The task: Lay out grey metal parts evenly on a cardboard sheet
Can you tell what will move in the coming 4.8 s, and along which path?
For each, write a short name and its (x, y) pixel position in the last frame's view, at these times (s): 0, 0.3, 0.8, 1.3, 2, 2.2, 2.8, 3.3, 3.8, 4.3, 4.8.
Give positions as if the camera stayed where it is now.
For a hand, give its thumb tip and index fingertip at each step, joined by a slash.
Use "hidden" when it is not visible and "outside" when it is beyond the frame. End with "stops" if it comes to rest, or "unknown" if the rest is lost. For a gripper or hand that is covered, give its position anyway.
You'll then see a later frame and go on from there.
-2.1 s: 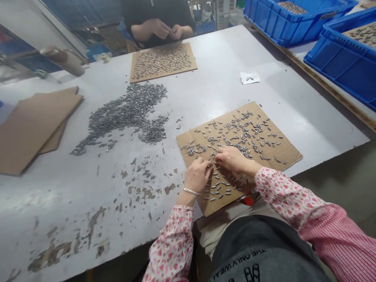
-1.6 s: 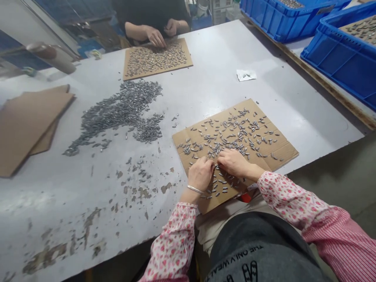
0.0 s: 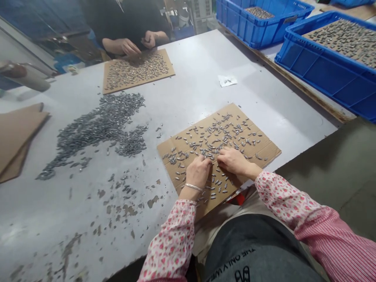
left hand: (211, 162)/(211, 165) (212, 169)/(212, 169) (220, 160)/(220, 161) (223, 165)/(220, 166) (225, 161)/(224, 163) (226, 165)/(223, 168) (222, 168)/(221, 170) (223, 162)/(223, 164) (222, 163)/(222, 166) (227, 160)/(226, 162) (225, 158)/(224, 159)
right hand: (219, 162)/(220, 162) (224, 166)/(226, 166) (228, 160)/(229, 158) (228, 163)/(229, 162) (233, 161)/(233, 159) (233, 162)/(234, 160) (234, 166)/(235, 165) (229, 160)/(231, 160) (230, 157)/(231, 156) (235, 157)/(235, 157) (233, 161)/(234, 161)

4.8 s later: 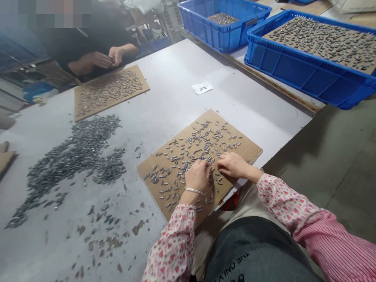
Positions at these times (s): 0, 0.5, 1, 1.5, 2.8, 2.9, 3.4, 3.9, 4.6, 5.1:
left hand: (210, 166)/(210, 168) (211, 163)/(209, 165) (216, 167)/(217, 168) (227, 183)/(227, 184) (222, 172)/(222, 173) (225, 176)/(224, 178) (223, 179)/(221, 180) (231, 170)/(228, 172) (234, 173)/(232, 175) (226, 171)/(225, 171)
right hand: (219, 168)/(220, 168) (230, 163)/(230, 161) (228, 168)/(230, 169) (237, 161)/(236, 159) (230, 178)/(233, 178) (229, 180)/(232, 178) (242, 162)/(241, 162) (232, 176)/(234, 174) (240, 165)/(240, 164) (237, 161)/(237, 162)

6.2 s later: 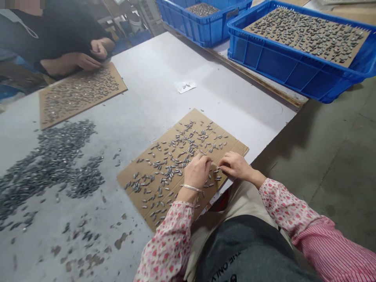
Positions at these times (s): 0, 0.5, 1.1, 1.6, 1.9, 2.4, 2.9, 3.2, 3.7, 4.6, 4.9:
brown cardboard sheet with grey metal parts: (182, 166) (182, 166) (182, 166) (184, 167) (184, 168) (182, 170) (185, 175) (187, 175) (189, 176) (178, 186) (178, 186)
left hand: (210, 160)/(210, 162) (215, 176)/(213, 179) (217, 181)/(216, 183) (217, 181)/(216, 183) (218, 180)/(217, 181) (215, 184)/(215, 185) (132, 264)/(125, 262) (151, 254)/(148, 249) (156, 254)/(155, 249) (168, 216)/(173, 209) (184, 187)/(184, 186)
right hand: (220, 167)/(220, 167) (219, 178)/(222, 176) (220, 171)/(223, 172) (238, 145)/(237, 141) (238, 145)/(238, 140) (237, 149)/(237, 145) (239, 159)/(239, 155) (240, 159)/(240, 155) (240, 158)/(240, 153) (194, 178)/(195, 176) (196, 180)/(196, 177)

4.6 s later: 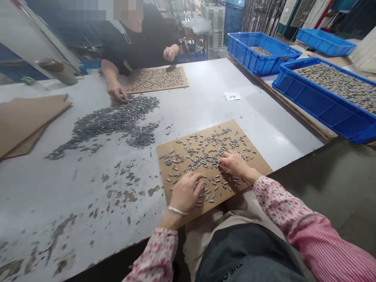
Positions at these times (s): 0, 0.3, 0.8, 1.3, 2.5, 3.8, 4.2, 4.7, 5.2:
left hand: (202, 180)/(204, 179) (212, 169)/(211, 168) (220, 169)/(220, 171) (241, 179)/(237, 176) (229, 166)/(227, 169) (237, 164)/(235, 166) (236, 158)/(235, 160) (242, 159)/(241, 161) (245, 166)/(244, 168)
right hand: (221, 165)/(221, 165) (222, 166)/(222, 165) (245, 171)/(246, 171) (247, 170)/(246, 172) (237, 165)/(239, 167) (249, 166)/(248, 165) (245, 159)/(246, 161) (248, 157)/(247, 156) (256, 166)/(255, 167)

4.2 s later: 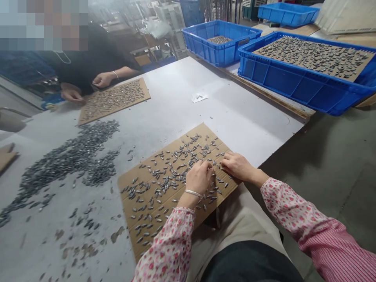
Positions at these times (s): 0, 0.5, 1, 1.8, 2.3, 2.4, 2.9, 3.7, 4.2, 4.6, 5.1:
left hand: (212, 169)/(212, 170) (219, 166)/(220, 169) (224, 174)/(224, 176) (216, 163)/(215, 165) (233, 167)/(232, 169) (232, 169)/(231, 170) (229, 169)/(227, 170) (206, 168)/(205, 168) (211, 165)/(210, 168) (207, 164)/(207, 166) (221, 170)/(223, 172)
right hand: (222, 166)/(225, 167) (226, 162)/(225, 161) (235, 171)/(235, 172) (231, 159)/(230, 158) (240, 166)/(239, 168) (240, 169)/(239, 171) (233, 166)/(234, 166) (232, 166)/(232, 167) (224, 154)/(223, 154) (223, 154)/(222, 155) (230, 160)/(229, 161)

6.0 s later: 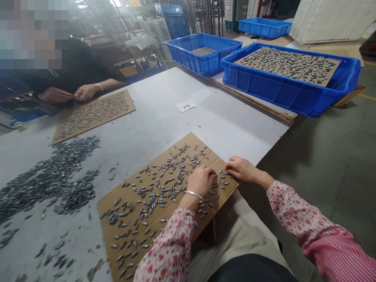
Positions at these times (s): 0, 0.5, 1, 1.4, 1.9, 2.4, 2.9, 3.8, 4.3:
left hand: (215, 174)/(215, 176) (210, 181)/(210, 183) (213, 186)/(213, 188) (217, 182)/(215, 185) (212, 180)/(211, 181) (212, 181)/(211, 184) (196, 176)/(197, 173) (203, 181)/(205, 180) (191, 182)/(192, 183)
right hand: (227, 171)/(227, 172) (214, 182)/(216, 182) (218, 176)/(218, 177) (224, 180)/(227, 179) (224, 176)/(225, 177) (222, 176)/(224, 176) (203, 161)/(200, 155) (210, 170)/(210, 171) (208, 173)/(208, 175)

